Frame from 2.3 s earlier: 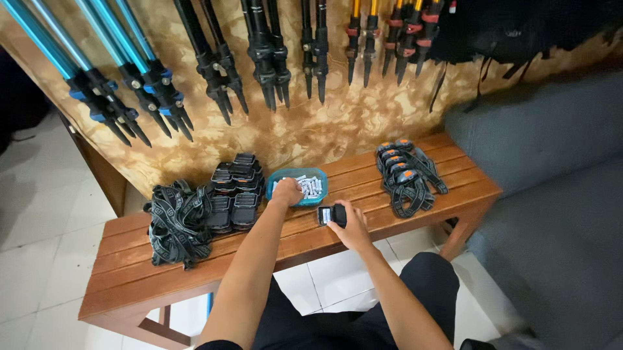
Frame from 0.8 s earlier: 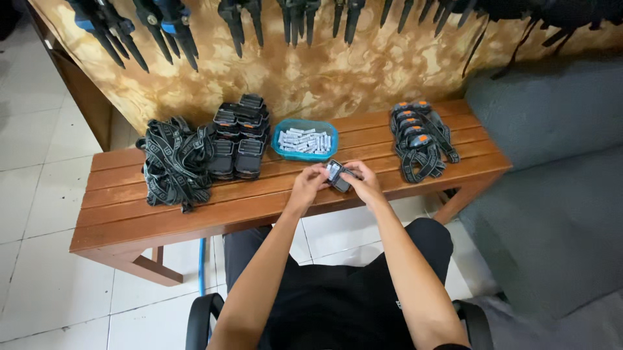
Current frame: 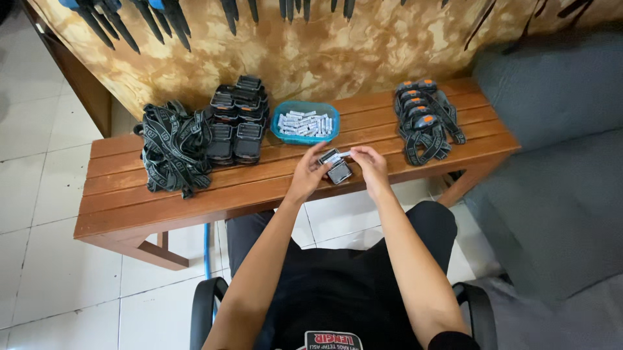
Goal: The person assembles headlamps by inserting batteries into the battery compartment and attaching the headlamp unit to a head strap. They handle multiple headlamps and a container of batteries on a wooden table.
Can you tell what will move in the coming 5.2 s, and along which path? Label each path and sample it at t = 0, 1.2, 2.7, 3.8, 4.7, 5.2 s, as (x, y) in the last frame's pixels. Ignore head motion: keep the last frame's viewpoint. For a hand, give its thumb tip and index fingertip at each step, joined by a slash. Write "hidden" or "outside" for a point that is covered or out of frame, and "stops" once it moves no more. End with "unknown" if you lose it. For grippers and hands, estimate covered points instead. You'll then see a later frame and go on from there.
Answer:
left hand: (331, 162)/(324, 138) (334, 167)/(337, 153) (338, 167)/(333, 158) (330, 157)/(330, 151) stops
right hand: (351, 151)/(352, 146) (338, 159)/(341, 149) (339, 159)/(342, 147) (341, 156)/(346, 149) (340, 160)/(343, 153) (331, 170)/(344, 158)

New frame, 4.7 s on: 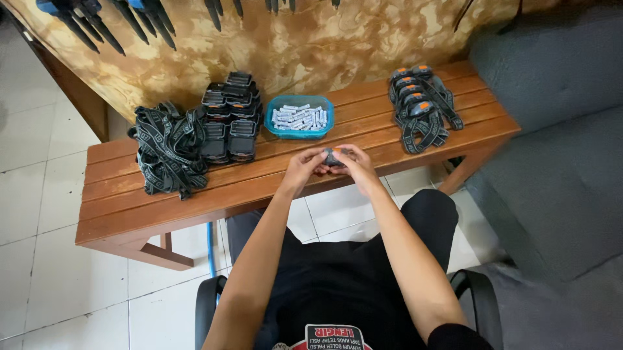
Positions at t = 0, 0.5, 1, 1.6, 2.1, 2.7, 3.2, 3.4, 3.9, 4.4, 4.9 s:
black and grey headlamp unit with orange button: (332, 157) (335, 158) (332, 155) (372, 147) (379, 144) (410, 116) (416, 118) (417, 118) (413, 114) (413, 120) (406, 128)
right hand: (334, 153)/(336, 147) (326, 165)/(338, 152) (325, 165)/(331, 141) (358, 148)/(368, 139) (370, 142)/(378, 133) (412, 111)/(408, 104) (406, 118)/(415, 111) (408, 115)/(416, 109) (392, 117)/(419, 102) (394, 122)/(418, 109) (389, 129)/(412, 117)

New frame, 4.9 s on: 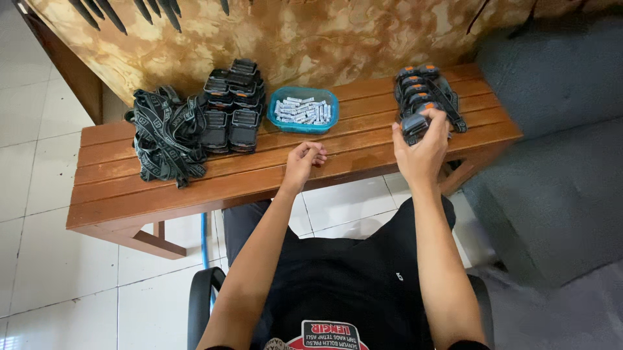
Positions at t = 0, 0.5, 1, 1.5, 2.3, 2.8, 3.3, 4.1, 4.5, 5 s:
black and grey headlamp unit with orange button: (415, 126) (393, 131) (350, 145) (349, 146) (349, 145) (349, 144) (350, 145) (350, 141) (348, 142) (336, 141)
grey lettered elastic head strap: hidden hidden hidden (152, 101) (151, 57) (152, 52) (142, 43) (166, 50) (160, 55) (256, 118)
left hand: (319, 146)/(322, 146) (319, 146)/(323, 146) (275, 120)/(280, 121) (169, 111)/(155, 107) (133, 21)/(132, 16) (133, 13)/(123, 48) (129, 2)/(122, 20) (165, 33)/(157, 1) (160, 29)/outside (261, 79)/(263, 64)
right hand: (397, 127)/(421, 116) (376, 136)/(397, 121) (339, 149)/(357, 138) (341, 153)/(357, 138) (343, 153)/(357, 138) (343, 153)/(357, 137) (343, 153)/(357, 137) (340, 142)/(351, 130) (341, 143)/(351, 130) (310, 132)/(320, 102)

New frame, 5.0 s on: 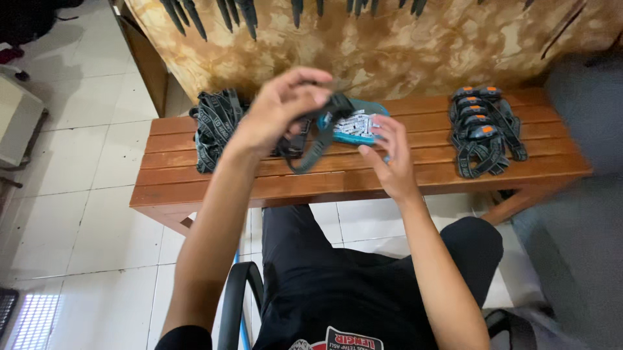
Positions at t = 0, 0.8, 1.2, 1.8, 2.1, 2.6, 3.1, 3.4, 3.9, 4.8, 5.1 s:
grey lettered elastic head strap: (316, 131) (371, 155) (363, 168) (364, 170) (360, 175) (357, 181) (363, 171) (369, 178) (372, 177) (349, 188) (347, 186)
left hand: (327, 95)/(329, 80) (345, 165)/(346, 152) (351, 155)/(351, 150) (349, 151)/(353, 154) (369, 173)/(371, 156) (369, 166)/(369, 155) (361, 168)/(359, 150) (368, 179)/(370, 173) (356, 168)/(355, 165) (343, 191)/(345, 164) (336, 185)/(337, 159)
right hand: (363, 148)/(376, 119) (403, 148)/(400, 138) (393, 168)/(388, 166) (380, 165)/(379, 150) (370, 170)/(371, 151) (375, 181)/(380, 153) (384, 167)/(394, 144) (374, 182)/(378, 155) (381, 171)/(380, 163) (373, 182)/(368, 182) (383, 174)/(378, 177)

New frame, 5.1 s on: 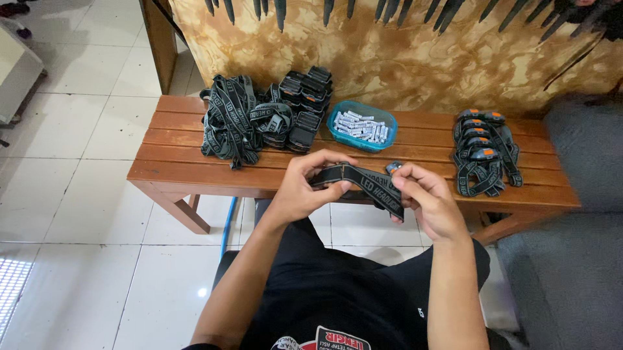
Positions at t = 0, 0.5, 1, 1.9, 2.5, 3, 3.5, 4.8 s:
black and grey headlamp unit with orange button: (394, 168) (394, 168) (394, 168) (394, 168) (394, 168) (394, 168) (394, 168) (389, 183)
grey lettered elastic head strap: (360, 187) (356, 186) (373, 193) (381, 198) (389, 203) (379, 196) (387, 210) (448, 221)
left hand: (353, 183)/(356, 158) (348, 167)/(353, 147) (359, 173)/(363, 154) (373, 187)/(381, 160) (372, 176)/(376, 158) (384, 197)/(388, 188) (374, 204)/(374, 196) (382, 164)/(395, 176)
right hand: (395, 180)/(389, 182) (367, 208)/(368, 185) (376, 192)/(376, 180) (395, 192)/(387, 191) (404, 203)/(390, 197) (387, 214)/(394, 180) (417, 206)/(407, 196) (445, 206)/(441, 194)

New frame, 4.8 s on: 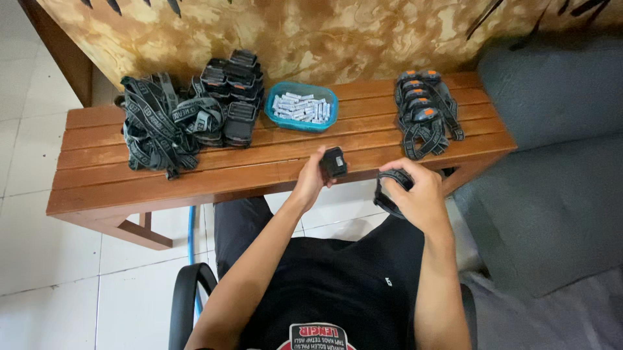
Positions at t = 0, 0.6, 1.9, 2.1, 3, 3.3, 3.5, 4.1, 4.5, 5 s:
black and grey headlamp unit with orange button: (334, 162) (314, 158) (320, 160) (322, 162) (354, 177) (361, 182) (363, 181) (358, 177) (354, 185) (356, 177)
grey lettered elastic head strap: (392, 192) (347, 193) (342, 202) (350, 199) (370, 203) (372, 206) (374, 211) (375, 211) (373, 214) (367, 211)
left hand: (323, 145)/(339, 154) (320, 155)/(322, 146) (310, 156)/(322, 146) (311, 153)/(331, 143) (362, 169)/(373, 149) (371, 172)/(381, 163) (379, 193)/(380, 168) (364, 179)/(372, 165) (370, 196)/(372, 167) (362, 175)/(375, 156)
right hand: (387, 178)/(382, 166) (339, 183)/(340, 174) (377, 179)/(378, 174) (373, 181)/(368, 160) (376, 194)/(379, 188) (386, 184)/(385, 197) (393, 179)/(388, 194) (381, 188)/(382, 196) (381, 189)/(382, 201) (391, 190)/(385, 201)

